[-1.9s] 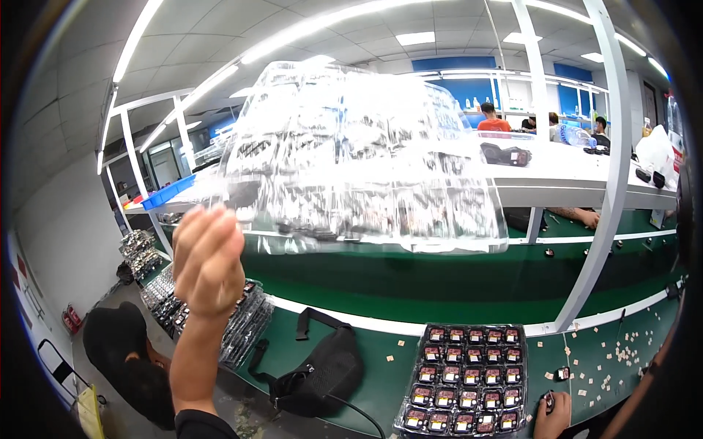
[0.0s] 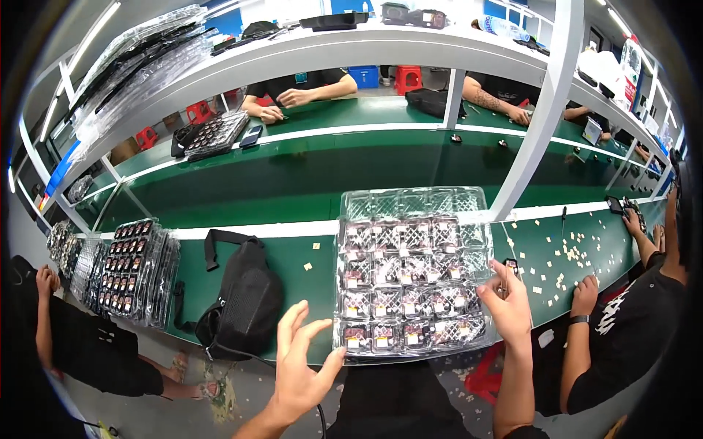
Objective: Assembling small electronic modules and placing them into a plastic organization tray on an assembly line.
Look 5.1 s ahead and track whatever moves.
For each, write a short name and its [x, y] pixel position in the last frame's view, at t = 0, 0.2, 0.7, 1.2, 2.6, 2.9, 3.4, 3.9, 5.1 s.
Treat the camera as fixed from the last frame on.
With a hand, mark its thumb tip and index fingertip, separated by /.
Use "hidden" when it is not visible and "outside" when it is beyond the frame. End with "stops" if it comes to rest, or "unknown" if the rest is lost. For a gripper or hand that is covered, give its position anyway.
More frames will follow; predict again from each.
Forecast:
clear plastic tray: [415, 269] [410, 278] [407, 278] stops
black module with red circuit board: hidden hidden hidden [500, 294] [404, 377] [406, 379] [400, 379] [393, 382] [351, 336]
metal tweezers: hidden hidden hidden hidden [422, 377] [421, 377] [417, 378] [415, 385] [445, 344]
left hand: [337, 352]/[324, 327] [254, 366]/[246, 357] [346, 405]/[350, 406] [423, 407]/[429, 408] [411, 399]/[401, 367] [413, 404]/[407, 368] [410, 403]/[401, 370] [406, 407]/[393, 371] [367, 356]/[352, 350]
right hand: [481, 290]/[491, 262] [474, 289]/[480, 268] [476, 284]/[483, 265] [495, 299]/[514, 282] [434, 379]/[431, 370] [432, 379]/[427, 372] [423, 383]/[423, 373] [426, 384]/[423, 375] [449, 349]/[452, 337]

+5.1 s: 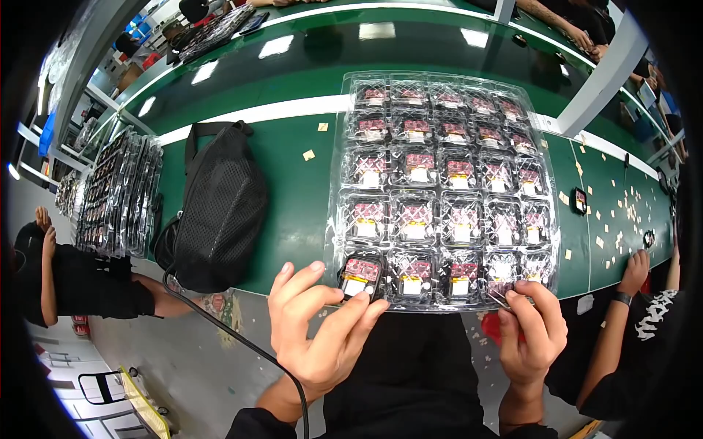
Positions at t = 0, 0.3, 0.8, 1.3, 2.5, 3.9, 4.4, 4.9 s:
black module with red circuit board: [360, 277] [359, 277] [368, 264] [365, 272] stops
black module with red circuit board: [579, 201] [579, 201] [579, 201] [579, 201] [455, 407] [441, 368] [435, 362] [437, 363]
metal tweezers: [500, 300] [498, 298] [501, 297] [499, 300] hidden [460, 354] stops
left hand: [383, 306]/[361, 297] [383, 304]/[360, 300] [386, 308]/[370, 284] [378, 309]/[377, 282] [443, 399]/[471, 383] [443, 399]/[439, 341] [438, 392]/[431, 331] unknown
right hand: [502, 308]/[513, 292] [502, 307]/[513, 292] [505, 305]/[514, 292] [502, 307]/[511, 295] [475, 403]/[479, 400] [471, 355]/[475, 346] stops

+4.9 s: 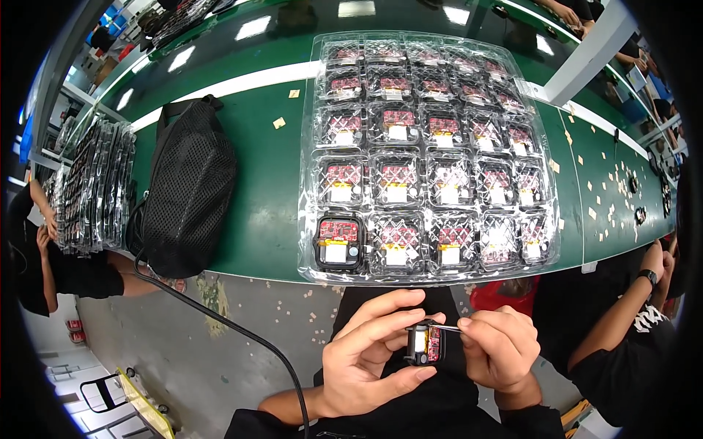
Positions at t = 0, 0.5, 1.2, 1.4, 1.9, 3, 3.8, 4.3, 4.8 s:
black module with red circuit board: [428, 344] [430, 344] [385, 243] [411, 226] [407, 245] stops
metal tweezers: [448, 327] [442, 327] [518, 263] [522, 269] [505, 274] hidden hidden hidden hidden
right hand: [459, 329]/[464, 320] [458, 328]/[458, 322] [525, 271]/[530, 257] [528, 274]/[534, 260] [511, 279]/[522, 267] [561, 209]/[547, 197] [559, 208]/[546, 201] [552, 208]/[544, 202] [545, 206]/[539, 199]

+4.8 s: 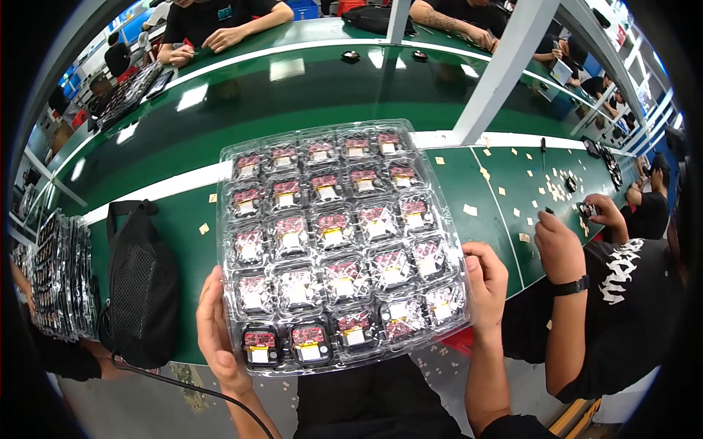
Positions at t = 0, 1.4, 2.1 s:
black module with red circuit board: hidden [480, 230] [392, 406]
left hand: [220, 359]/[219, 277] outside [395, 434]/[386, 377]
right hand: [464, 256]/[459, 249] [472, 233]/[485, 226] outside/[416, 390]

